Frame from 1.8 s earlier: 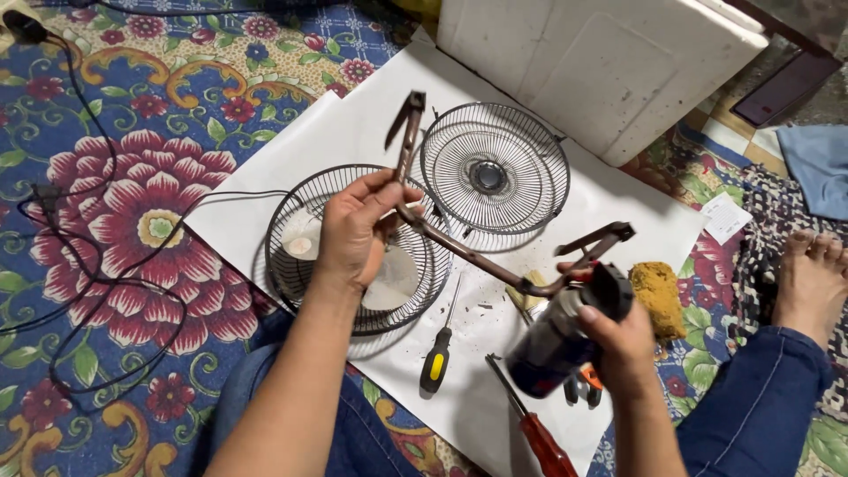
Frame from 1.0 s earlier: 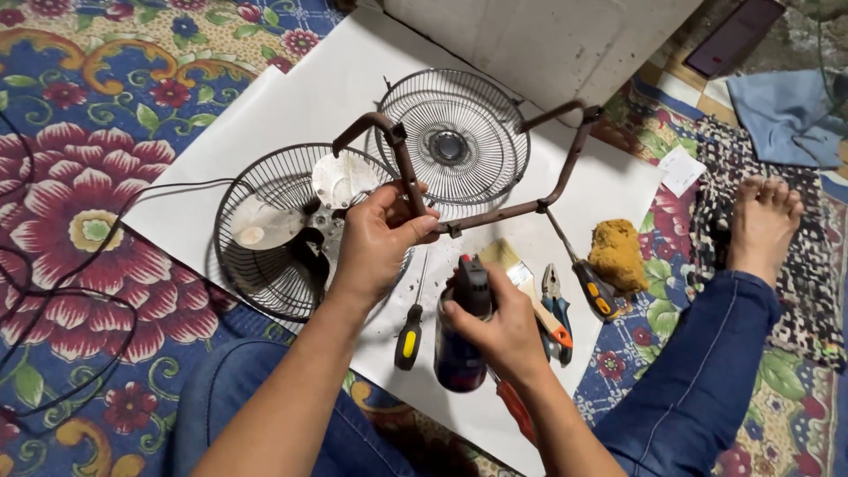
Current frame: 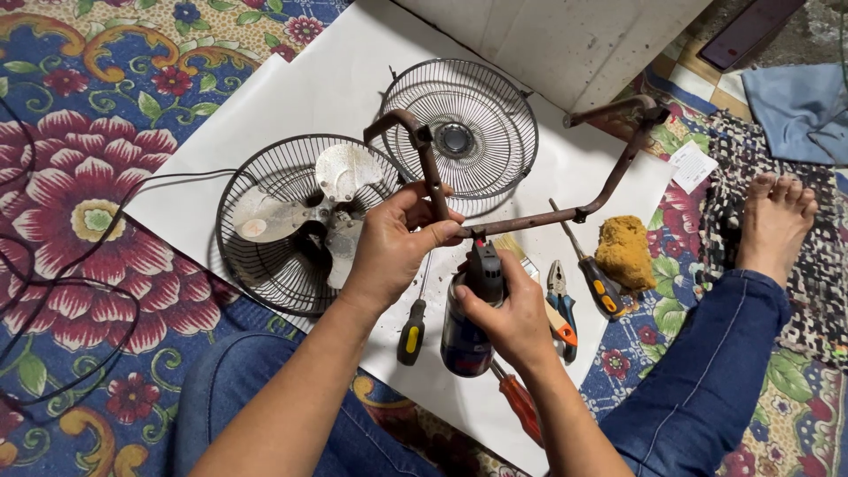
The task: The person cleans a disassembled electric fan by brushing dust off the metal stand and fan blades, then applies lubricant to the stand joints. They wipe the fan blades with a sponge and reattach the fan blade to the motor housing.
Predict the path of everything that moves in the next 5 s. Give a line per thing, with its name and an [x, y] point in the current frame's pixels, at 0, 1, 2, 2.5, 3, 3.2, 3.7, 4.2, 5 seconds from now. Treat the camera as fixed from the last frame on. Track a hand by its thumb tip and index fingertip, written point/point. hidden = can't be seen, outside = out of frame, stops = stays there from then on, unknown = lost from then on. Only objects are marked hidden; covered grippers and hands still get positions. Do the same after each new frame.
brown metal fan stand: [526, 221] [505, 206] [567, 228] [567, 228] [564, 233] [563, 233] [502, 225] [486, 210] [485, 215]
lubricant spray can: [473, 318] [471, 330] [467, 278] [466, 275] [468, 274] [469, 274] [572, 269] [638, 178] [641, 173]
left hand: [454, 223]/[452, 192] [434, 209]/[429, 183] [446, 233]/[461, 196] [452, 236]/[463, 199] [450, 237]/[459, 198] [450, 236]/[459, 196] [448, 222]/[446, 200] [419, 203]/[420, 175] [396, 191]/[400, 158]
right hand: [459, 290]/[474, 268] [456, 306]/[470, 279] [439, 243]/[458, 213] [441, 242]/[460, 212] [440, 241]/[458, 212] [442, 241]/[460, 208] [584, 227]/[606, 201] [650, 143]/[682, 150] [621, 197]/[640, 180]

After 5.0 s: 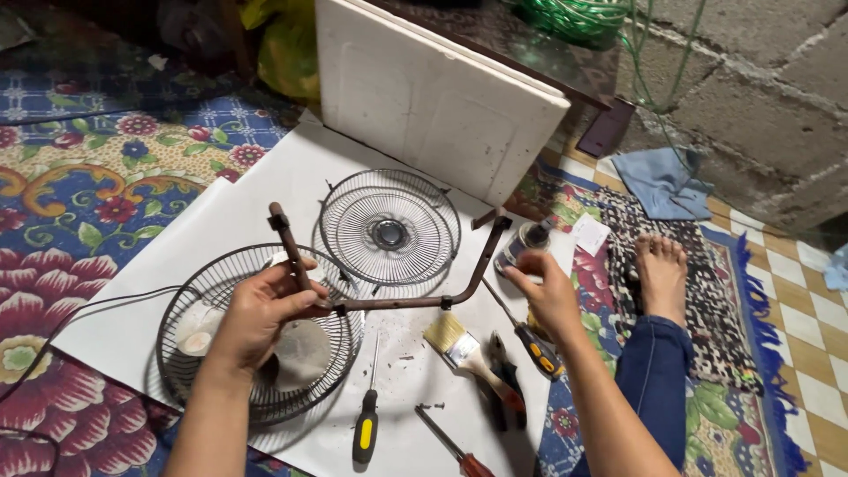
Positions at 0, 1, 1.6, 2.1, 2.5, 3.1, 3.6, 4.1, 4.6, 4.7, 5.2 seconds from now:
brown metal fan stand: [395, 303] [354, 372] [361, 361] [396, 364] [420, 378] [419, 385] [424, 396] [401, 391] [399, 337] [408, 295] [389, 236]
lubricant spray can: [521, 249] [499, 251] stops
yellow sponge: [535, 322] [535, 322] [535, 322] [530, 304] [523, 311] [534, 302] [514, 325] [525, 317] [530, 319] stops
left hand: [313, 295]/[315, 266] [251, 309]/[272, 279] [257, 299]/[279, 275] [311, 291]/[318, 274] [352, 304]/[356, 286] [357, 310]/[359, 289] [348, 321]/[351, 296] [329, 315]/[334, 294] [312, 245]/[321, 213] [350, 200]/[352, 160] [417, 247]/[415, 244]
right hand: [508, 271]/[521, 255] [470, 361]/[465, 356] [467, 366]/[460, 361] [513, 313]/[533, 314] [520, 328]/[526, 302] [529, 310]/[548, 300] [523, 310]/[522, 310] [520, 316]/[536, 302] [529, 326]/[541, 320] stops

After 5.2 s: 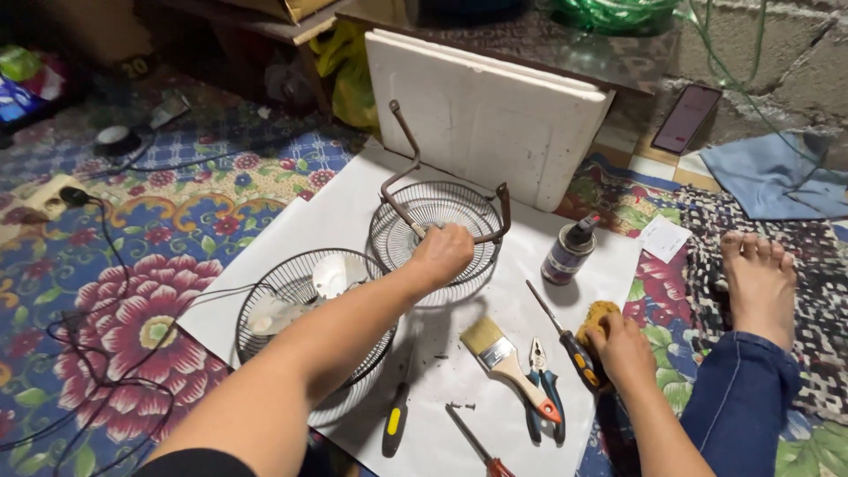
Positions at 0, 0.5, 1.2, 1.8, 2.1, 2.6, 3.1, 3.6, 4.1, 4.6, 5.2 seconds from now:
brown metal fan stand: [427, 236] [429, 255] [412, 249] stops
yellow sponge: [599, 321] [598, 326] [595, 335] [605, 339] stops
fan head with blades and rear grille: [315, 307] [315, 307] [315, 307] [312, 315] [313, 311] [315, 304] [326, 307] [328, 307] [340, 310] [346, 314] [352, 305]
wooden paintbrush: [505, 364] [505, 364] [505, 364] [505, 364] [497, 354] [496, 347] [424, 360] [506, 343] [462, 334] [375, 300] [379, 331]
small black and yellow screwdriver: [396, 412] [396, 412] [396, 412] [396, 412] [396, 412] [396, 412] [402, 391] [476, 367] [495, 404] stops
left hand: [459, 246]/[458, 244] [456, 266]/[453, 261] [302, 307]/[294, 300] [238, 302]/[240, 309] [237, 305]/[234, 307] [240, 280]/[226, 268] [266, 275]/[252, 259] [276, 278]/[267, 265] [298, 278]/[282, 263] [312, 263]/[302, 257] [333, 279]/[305, 251]
right hand: [589, 330]/[607, 320] [586, 331]/[602, 321] [582, 344]/[592, 332] [510, 377]/[522, 359] [498, 392]/[516, 369] [504, 376]/[511, 369] [371, 406]/[408, 407] [464, 392]/[497, 389] [467, 364]/[475, 366] [400, 326]/[401, 305] [416, 353]/[413, 331]

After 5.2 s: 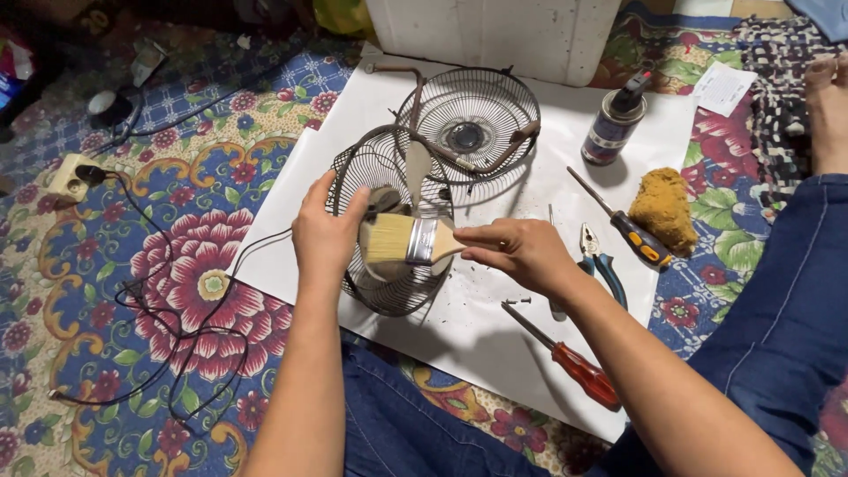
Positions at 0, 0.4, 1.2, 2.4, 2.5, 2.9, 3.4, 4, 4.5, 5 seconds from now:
yellow sponge: [664, 208] [664, 208] [664, 208] [664, 208] [664, 208] [664, 208] [649, 199] [378, 191] [390, 189] [378, 211]
fan head with blades and rear grille: [391, 220] [391, 217] [386, 221] [373, 225] [376, 225] [372, 221] [366, 220] [373, 234] [382, 226] [381, 229]
wooden paintbrush: [424, 241] [467, 219] [457, 225] [469, 211] [461, 202] [519, 223] [501, 247] stops
left hand: [365, 196]/[328, 171] [374, 250]/[332, 168] [367, 181]/[315, 166] [335, 188]/[310, 184] [335, 189]/[311, 187] [325, 188]/[300, 183] [333, 186]/[290, 163] [340, 179]/[312, 167] [348, 183]/[319, 164] [347, 186]/[319, 165]
right hand: [469, 256]/[461, 234] [508, 240]/[505, 218] [489, 242]/[485, 228] [498, 232]/[496, 217] [490, 223]/[486, 208] [542, 247]/[546, 237] [639, 199]/[675, 169] [391, 200]/[388, 153] [397, 198]/[395, 159] [386, 214]/[376, 180]

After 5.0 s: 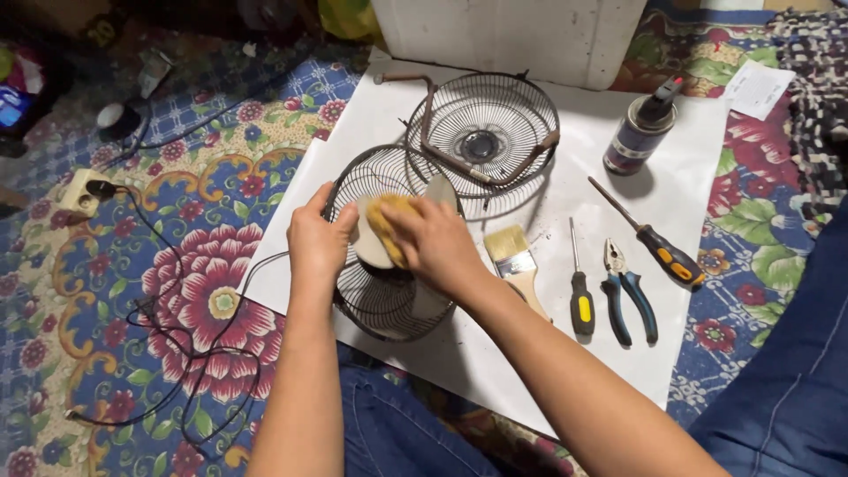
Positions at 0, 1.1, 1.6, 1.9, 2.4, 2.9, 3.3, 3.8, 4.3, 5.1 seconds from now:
yellow sponge: [392, 225] [416, 190] [403, 212] [422, 256] [429, 241] [412, 257] [398, 248] [397, 249] [410, 248] [459, 207]
fan head with blades and rear grille: [394, 249] [398, 245] [396, 244] [398, 242] stops
left hand: [356, 208]/[328, 185] [371, 219]/[338, 182] [370, 207]/[336, 180] [365, 201]/[335, 179] [379, 254]/[362, 240] [366, 222]/[364, 237] [357, 218]/[358, 228] [352, 218]/[353, 230] [351, 219]/[349, 235] [357, 234]/[345, 241]
right hand: [397, 236]/[386, 201] [412, 210]/[405, 180] [408, 224]/[401, 189] [431, 268]/[413, 237] [430, 242]/[430, 214] [425, 279]/[403, 248] [393, 259]/[375, 224] [385, 256]/[369, 220] [398, 268]/[384, 232] [449, 219]/[441, 195]

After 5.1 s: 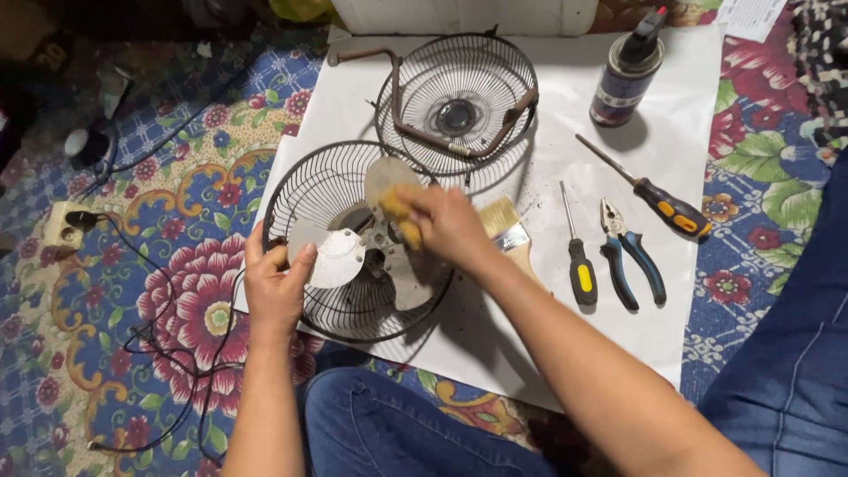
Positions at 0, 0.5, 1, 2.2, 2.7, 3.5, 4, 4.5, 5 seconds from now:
yellow sponge: [401, 212] [400, 201] [387, 192] [378, 361] [372, 354] [475, 293] [437, 321] stops
fan head with blades and rear grille: [360, 241] [361, 239] [361, 245] [355, 249] [350, 250] [344, 251] [336, 252] stops
right hand: [411, 215]/[399, 189] [419, 210]/[399, 185] [407, 192]/[399, 158] [466, 339]/[421, 302] [464, 323]/[434, 278] [526, 260]/[536, 227] [414, 282]/[429, 275] [449, 203]/[458, 204] [516, 226]/[492, 220]

